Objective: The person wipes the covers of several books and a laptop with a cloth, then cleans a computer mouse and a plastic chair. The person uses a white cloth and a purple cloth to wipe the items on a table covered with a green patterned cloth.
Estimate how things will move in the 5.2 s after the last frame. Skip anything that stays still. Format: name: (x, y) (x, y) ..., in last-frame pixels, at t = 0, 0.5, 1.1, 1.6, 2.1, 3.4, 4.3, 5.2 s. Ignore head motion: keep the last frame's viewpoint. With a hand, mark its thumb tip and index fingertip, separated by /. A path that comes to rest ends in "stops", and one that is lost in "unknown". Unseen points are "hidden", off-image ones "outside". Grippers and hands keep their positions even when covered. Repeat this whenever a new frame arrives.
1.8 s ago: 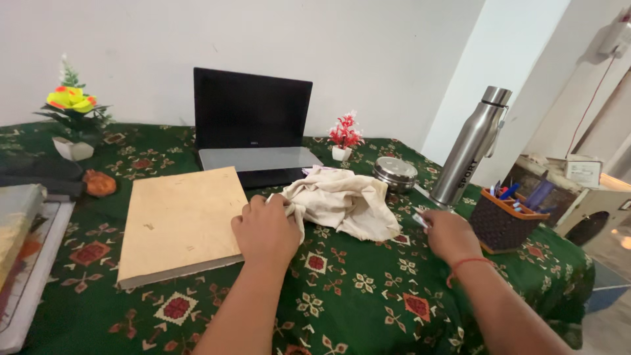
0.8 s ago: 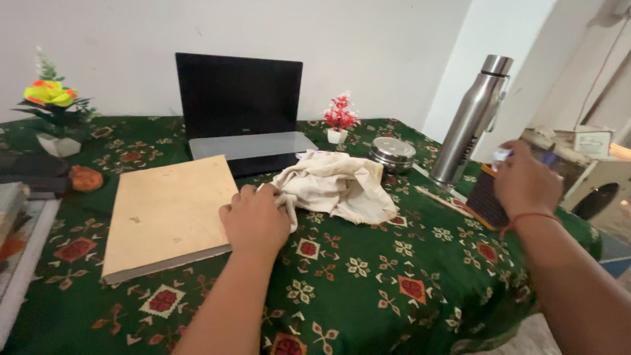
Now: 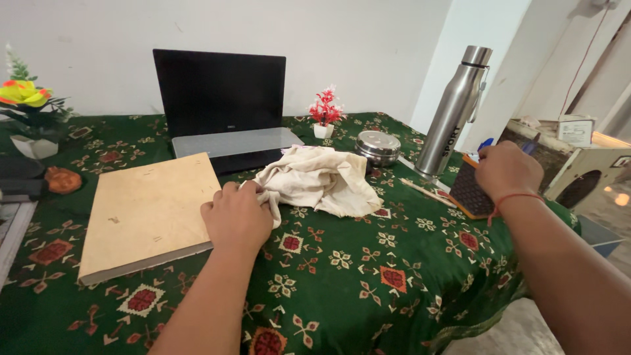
white cloth: (317, 180) (310, 186) (176, 245) (210, 216) (196, 216) (205, 188) (255, 209) (254, 173)
tan paper-covered book: (151, 214) (151, 214) (115, 210) (112, 217) stops
yellow and grey book: outside outside outside outside outside (157, 234) (82, 183) (362, 88)
left hand: (265, 204)/(256, 191) (284, 193)/(275, 172) (115, 216)/(70, 226) (58, 216)/outside outside (109, 199)/(110, 216) (0, 165)/(1, 167) (354, 110)/(335, 93)
right hand: (487, 160)/(480, 156) (315, 221)/(325, 163) (156, 209)/(142, 171) (190, 208)/(180, 187) (173, 211)/(172, 184) (183, 190)/(183, 167) (225, 189)/(222, 147) (383, 106)/(384, 108)

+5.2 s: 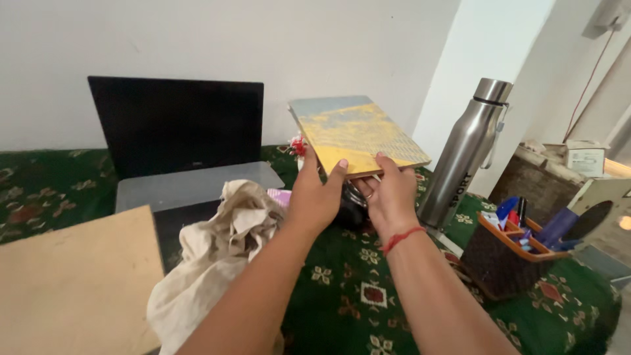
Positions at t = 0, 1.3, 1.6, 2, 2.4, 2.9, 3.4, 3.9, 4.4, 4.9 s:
yellow and grey book: (355, 133) (369, 133) (366, 135) (366, 138) (375, 145) (356, 163) (360, 163) (355, 165) (352, 168) (329, 172)
red artificial plant in white pot: (298, 148) (314, 142) (307, 140) (298, 138) (290, 136) (289, 133) (289, 142) stops
round steel tin: (357, 192) (357, 192) (357, 192) (357, 192) (357, 192) (357, 192) (357, 192) (364, 192) (372, 193) (366, 185)
left hand: (344, 164)/(321, 139) (341, 170)/(321, 135) (332, 176)/(322, 158) (318, 157)/(316, 149) (291, 153)/(284, 152) (288, 153)/(285, 151) (338, 160)/(334, 139) (332, 179)/(342, 164) (333, 179)/(341, 168) (339, 199)/(338, 188)
right hand: (382, 155)/(383, 155) (383, 146)/(386, 148) (381, 146)/(380, 143) (381, 147)/(379, 147) (384, 156)/(384, 155) (361, 166)/(357, 167) (355, 161)/(355, 168) (352, 199)/(376, 179) (359, 196)/(382, 185) (353, 185)/(380, 178)

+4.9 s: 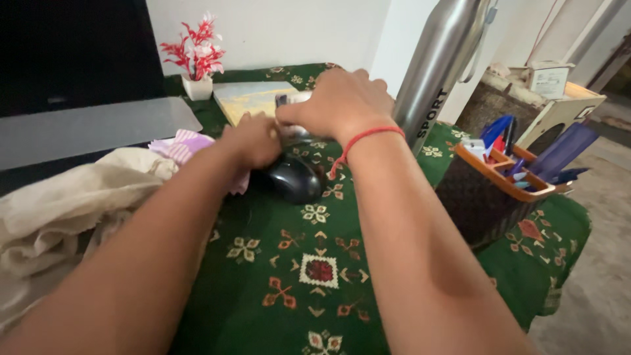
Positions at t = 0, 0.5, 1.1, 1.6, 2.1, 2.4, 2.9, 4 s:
white cloth: (74, 212) (75, 341) outside (90, 345) outside outside outside (8, 332)
yellow and grey book: (254, 104) (285, 119) stops
round steel tin: (299, 115) (207, 157) (309, 277) outside outside (366, 269) hidden outside
left hand: (277, 142)/(278, 128) (205, 233)/(189, 185) (134, 271)/(136, 244) (93, 238)/(31, 152) (5, 330)/(49, 270) (137, 310)/(158, 286) outside outside
right hand: (282, 117)/(324, 106) (211, 164)/(233, 114) (274, 282)/(320, 210) outside/(140, 188) (213, 242)/(271, 157) (319, 237)/(375, 191) outside outside

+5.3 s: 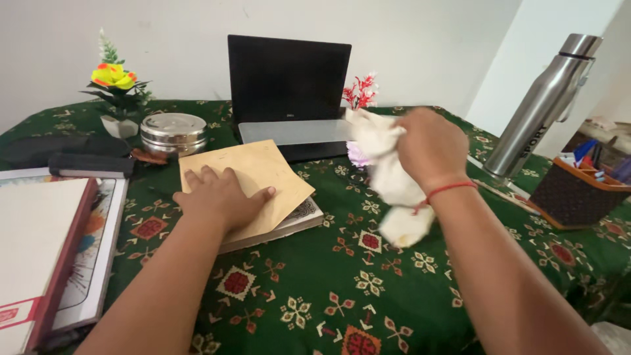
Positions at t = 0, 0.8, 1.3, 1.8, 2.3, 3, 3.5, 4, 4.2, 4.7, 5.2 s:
white cloth: (389, 173) (295, 110) (294, 179) (322, 185) (375, 201) (339, 185) (344, 183) (411, 165) (329, 164) (295, 164) (289, 212)
tan paper-covered book: (251, 189) (268, 196) (250, 203) (267, 204) (212, 170) stops
red and white diary: (39, 251) (39, 251) (39, 251) (39, 251) (39, 251) outside (97, 149) (277, 195) (282, 208) (274, 219) (276, 189)
left hand: (276, 191)/(226, 174) (229, 187)/(229, 194) (193, 143)/(221, 180) (245, 176)/(222, 190) (78, 228)/(17, 214) (78, 256)/(57, 229) (19, 42)/(16, 50) (228, 188)/(229, 196) (237, 185)/(229, 194) (230, 171)/(220, 178) (232, 169)/(220, 176)
right hand: (405, 136)/(390, 126) (311, 97)/(306, 82) (247, 195)/(239, 167) (319, 209)/(315, 178) (272, 175)/(287, 150) (335, 206)/(348, 186) (344, 200)/(351, 182) (441, 182)/(438, 155) (355, 163)/(341, 141) (263, 185)/(267, 168) (294, 241)/(285, 213)

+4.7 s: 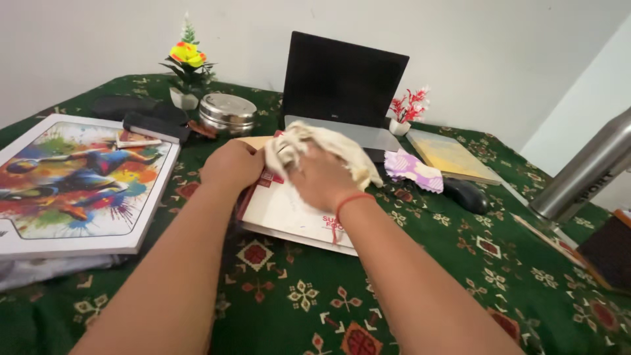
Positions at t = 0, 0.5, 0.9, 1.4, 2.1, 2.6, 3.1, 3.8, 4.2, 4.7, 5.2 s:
white cloth: (325, 153) (313, 194) (314, 189) (327, 142) (402, 195) (387, 186) stops
red and white diary: (296, 202) (303, 173) (314, 155) (302, 195) (316, 146) (475, 81) (517, 140) (511, 119) (471, 133) (478, 137) (465, 138)
left hand: (265, 150)/(254, 155) (267, 147)/(255, 152) (256, 141)/(247, 153) (281, 147)/(260, 167) (275, 116)/(267, 121) (371, 83)/(372, 94) (448, 142)/(428, 145) (434, 189)/(428, 165) (429, 189)/(423, 165) stops
right hand: (292, 167)/(299, 153) (313, 222)/(309, 195) (286, 222)/(280, 183) (291, 158)/(287, 130) (412, 209)/(418, 180) (514, 115)/(475, 109) (516, 150)/(505, 148) (503, 127)/(498, 127) (464, 153)/(465, 153) (473, 163)/(493, 166) (467, 158)/(507, 145)

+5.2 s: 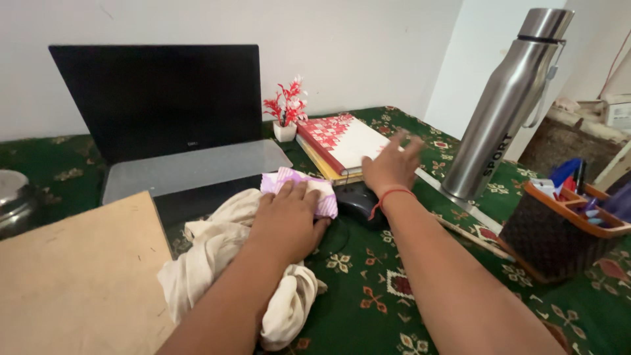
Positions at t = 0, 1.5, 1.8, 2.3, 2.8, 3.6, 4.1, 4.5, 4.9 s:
white cloth: (219, 258) (80, 156) (89, 214) (285, 252) (265, 290) outside (129, 236) outside outside
tan paper-covered book: (84, 278) (84, 278) (84, 278) (84, 278) (84, 278) (45, 310) (30, 338) outside outside
purple patterned cloth: (301, 191) (135, 309) outside (92, 272) (321, 274) outside (204, 292) (171, 318) (159, 352)
left hand: (324, 223)/(312, 192) (14, 235)/(54, 192) (82, 247)/(105, 210) (1, 169)/(55, 170) (157, 280)/(81, 219) (9, 269)/(52, 277) outside/(4, 294) outside outside
right hand: (367, 159)/(405, 133) (145, 175)/(129, 120) (139, 188)/(134, 174) (294, 184)/(288, 149) (303, 235)/(355, 157) outside (111, 280)/(111, 235) outside outside

